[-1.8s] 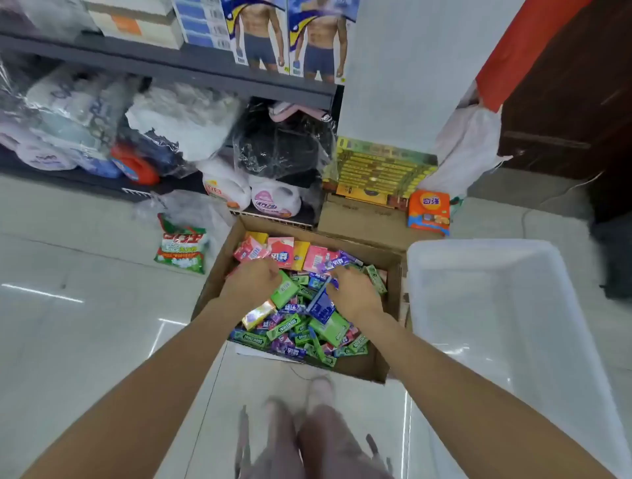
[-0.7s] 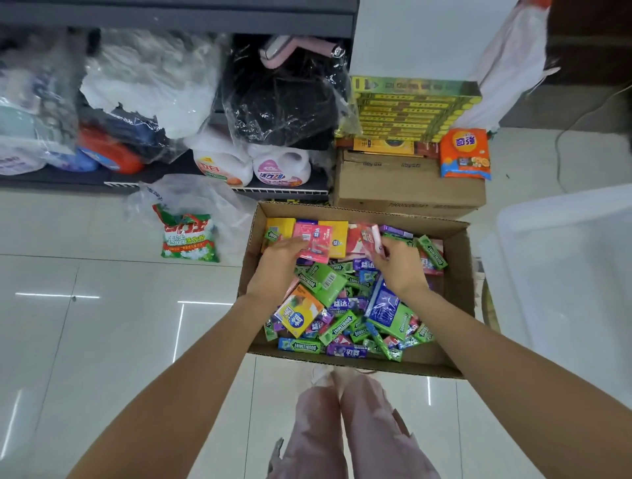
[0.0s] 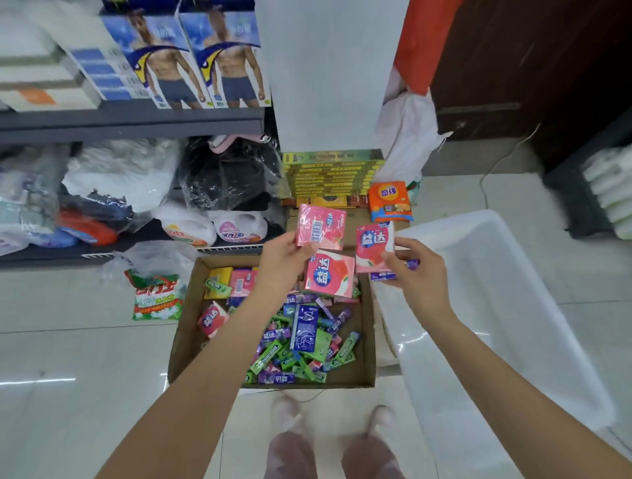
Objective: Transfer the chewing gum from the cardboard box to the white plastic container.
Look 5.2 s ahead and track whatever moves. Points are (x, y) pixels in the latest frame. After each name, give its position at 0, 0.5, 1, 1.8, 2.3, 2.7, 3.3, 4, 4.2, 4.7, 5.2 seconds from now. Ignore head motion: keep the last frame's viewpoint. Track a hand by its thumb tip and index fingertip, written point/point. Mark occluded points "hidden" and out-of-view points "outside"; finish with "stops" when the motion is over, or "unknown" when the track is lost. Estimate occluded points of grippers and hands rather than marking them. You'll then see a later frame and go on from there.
pair of pink gum packs: (325, 249) (447, 276) (425, 298) (423, 305) stops
pink gum pack with purple gum stick: (376, 250) (466, 271) (454, 290) (454, 297) stops
blue gum box: (305, 327) (305, 327) (305, 327) (305, 327) (295, 330) (284, 295) (311, 281) (469, 268) (452, 269) (461, 269) (461, 269)
pink gum pack: (242, 282) (242, 282) (242, 282) (242, 282) (242, 282) (253, 282) (273, 276) (439, 286) (427, 278) (410, 275) (410, 275)
left hand: (316, 244)/(317, 238) (444, 277)/(440, 262) (430, 306)/(432, 279) (236, 325)/(234, 303) (249, 332)/(246, 301) (249, 295)/(250, 261) (285, 287)/(277, 268) (442, 303)/(428, 271) (420, 289)/(415, 260) (411, 268)/(404, 253) (244, 289)/(238, 278)
right hand: (385, 250)/(388, 239) (489, 281)/(477, 270) (465, 313)/(451, 283) (290, 323)/(288, 291) (285, 329)/(295, 299) (282, 282)/(291, 270) (312, 272)/(314, 261) (480, 279)/(472, 266) (471, 292)/(452, 269) (436, 268)/(423, 248) (283, 289)/(281, 269)

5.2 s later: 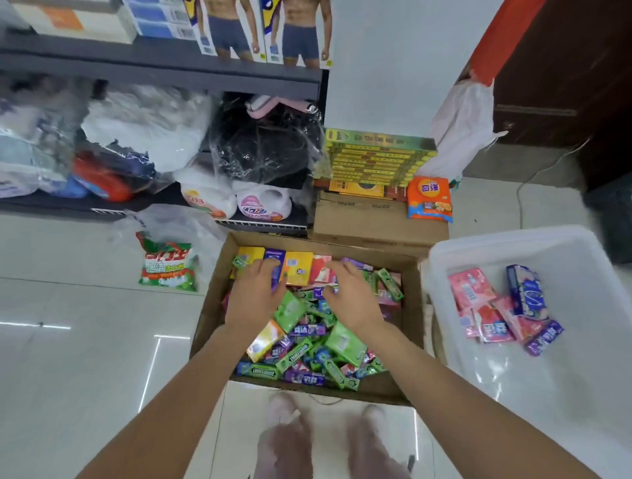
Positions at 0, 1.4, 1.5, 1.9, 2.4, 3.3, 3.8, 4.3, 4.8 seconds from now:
yellow gum pack: (297, 268) (275, 278) (275, 278) (289, 275) (488, 288) (479, 297) stops
pink watermelon gum pack: (321, 270) (302, 267) (301, 264) (324, 272) (529, 290) (509, 331) stops
pink watermelon gum pack: (236, 301) (236, 301) (236, 301) (236, 301) (236, 301) (236, 301) (236, 301) (251, 306) (262, 297)
green gum pack: (289, 310) (289, 310) (289, 310) (289, 310) (289, 310) (289, 310) (289, 310) (283, 304) (307, 294)
left hand: (281, 278)/(274, 264) (267, 289)/(270, 260) (267, 290)/(269, 260) (276, 284)/(284, 264) (483, 309)/(484, 290) (423, 311)/(416, 296) (261, 316)/(246, 289) (257, 321)/(241, 289) (265, 305)/(250, 271)
right hand: (327, 284)/(325, 261) (301, 279)/(306, 281) (299, 279)/(300, 280) (330, 275)/(331, 273) (544, 306)/(544, 295) (496, 316)/(482, 292) (307, 308)/(304, 285) (286, 306)/(286, 279) (305, 290)/(306, 284)

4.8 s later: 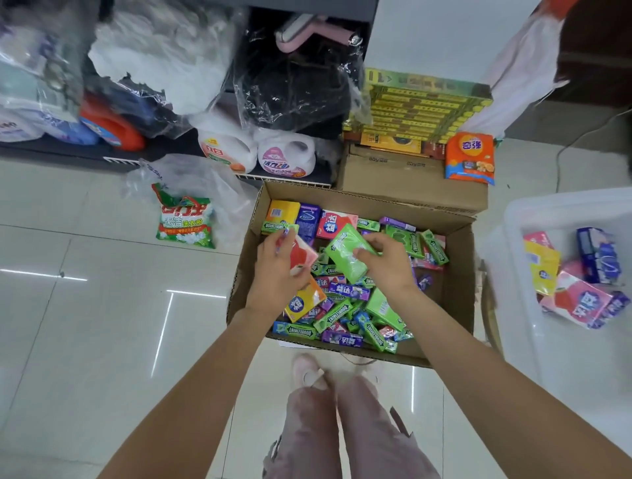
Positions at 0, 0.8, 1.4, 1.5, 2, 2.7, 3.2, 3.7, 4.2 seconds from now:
pink watermelon gum pack: (300, 255) (562, 270) (549, 264) (541, 262) stops
green gum pack: (351, 253) (586, 267) (559, 264) (579, 266) stops
yellow-orange pineapple gum pack: (305, 299) (305, 299) (305, 299) (305, 299) (305, 299) (302, 281) (299, 236) (296, 243) (300, 251)
left hand: (308, 263)/(291, 225) (603, 285)/(594, 233) (604, 282)/(599, 255) (597, 276)/(595, 247) (311, 294)/(301, 268) (304, 302)/(293, 258) (307, 250)/(281, 218) (308, 258)/(283, 233) (289, 254)/(286, 240)
right hand: (354, 248)/(355, 241) outside (625, 283)/(609, 254) (613, 275)/(595, 248) (378, 284)/(365, 268) (313, 277)/(306, 268) (338, 244)/(345, 214) (335, 244)/(342, 230) (356, 232)/(350, 235)

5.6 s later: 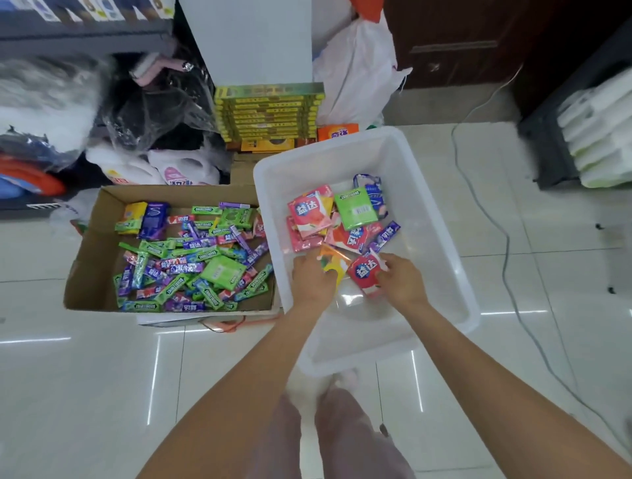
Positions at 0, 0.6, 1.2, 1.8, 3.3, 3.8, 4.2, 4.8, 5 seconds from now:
yellow gum pack: (132, 216) (132, 216) (132, 216) (135, 220) (134, 215) (286, 231) (342, 277) (333, 295) (333, 295)
dark blue-purple gum box: (153, 220) (153, 220) (153, 220) (161, 214) (174, 200) (332, 229) (375, 274) (381, 285) (381, 285)
left hand: (329, 271)/(326, 252) (154, 230)/(158, 219) (141, 243)/(128, 214) (133, 227)/(128, 207) (109, 209)/(103, 185) (268, 221)/(269, 192) (327, 269)/(338, 251) (243, 230)/(243, 218) (163, 224)/(167, 213)
right hand: (380, 272)/(377, 257) (202, 221)/(195, 208) (146, 232)/(154, 218) (159, 221)/(159, 220) (166, 202)/(176, 175) (335, 240)/(341, 208) (387, 284)/(382, 260) (296, 232)/(283, 220) (214, 222)/(206, 209)

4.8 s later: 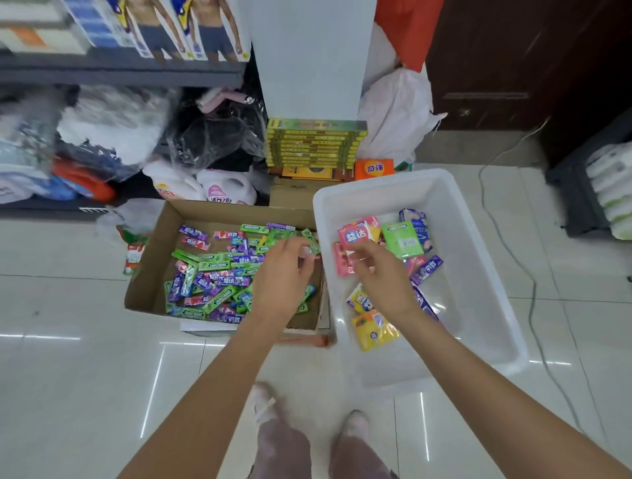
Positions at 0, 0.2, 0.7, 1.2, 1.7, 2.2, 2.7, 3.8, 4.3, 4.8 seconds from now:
green Doublemint gum pack: (279, 238) (279, 238) (279, 238) (276, 250) (257, 250) (234, 244) (228, 235) (378, 308) (371, 300) (371, 300)
yellow pineapple gum pack: hidden hidden (258, 241) (258, 241) (259, 246) (260, 251) (259, 230) (412, 311) stops
left hand: (309, 251)/(308, 240) (232, 238)/(234, 229) (242, 254)/(236, 227) (247, 245)/(245, 233) (249, 247)/(245, 237) (220, 239)/(217, 234) (208, 224)/(210, 214) (379, 274)/(385, 257) (222, 237)/(225, 225) (238, 253)/(234, 228)
right hand: (357, 258)/(345, 245) (281, 241)/(273, 229) (269, 252)/(277, 227) (274, 246)/(282, 242) (270, 241)/(279, 232) (261, 248)/(269, 249) (261, 223)/(264, 218) (412, 281)/(407, 267) (272, 237)/(264, 229) (268, 251)/(277, 236)

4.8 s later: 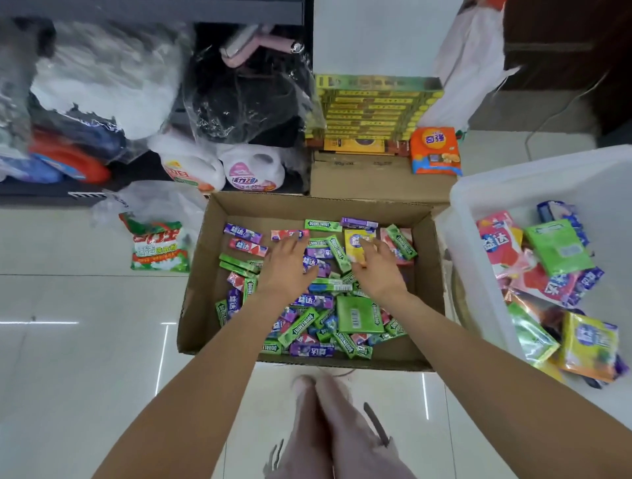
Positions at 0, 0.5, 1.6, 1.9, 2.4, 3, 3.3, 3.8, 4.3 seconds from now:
yellow pineapple gum pack: (357, 244) (345, 248) (332, 243) (333, 247) (328, 250) (320, 245) (349, 232) (547, 284) (554, 324)
pink gum pack with green gum stick: (398, 244) (398, 244) (394, 239) (372, 242) (363, 251) (360, 246) (406, 233) (615, 303) (604, 321)
left hand: (315, 263)/(305, 228) (314, 263)/(300, 228) (323, 244)/(317, 214) (325, 248)/(318, 220) (321, 251)/(311, 225) (314, 251)/(301, 224) (347, 240)/(333, 206) (560, 302)/(554, 255) (571, 315)/(563, 279)
right hand: (355, 260)/(360, 237) (349, 256)/(355, 235) (371, 253)/(391, 229) (370, 255)/(375, 231) (358, 253)/(375, 254) (361, 244)/(371, 231) (406, 230)/(428, 178) (626, 306)/(623, 263) (619, 310)/(606, 278)

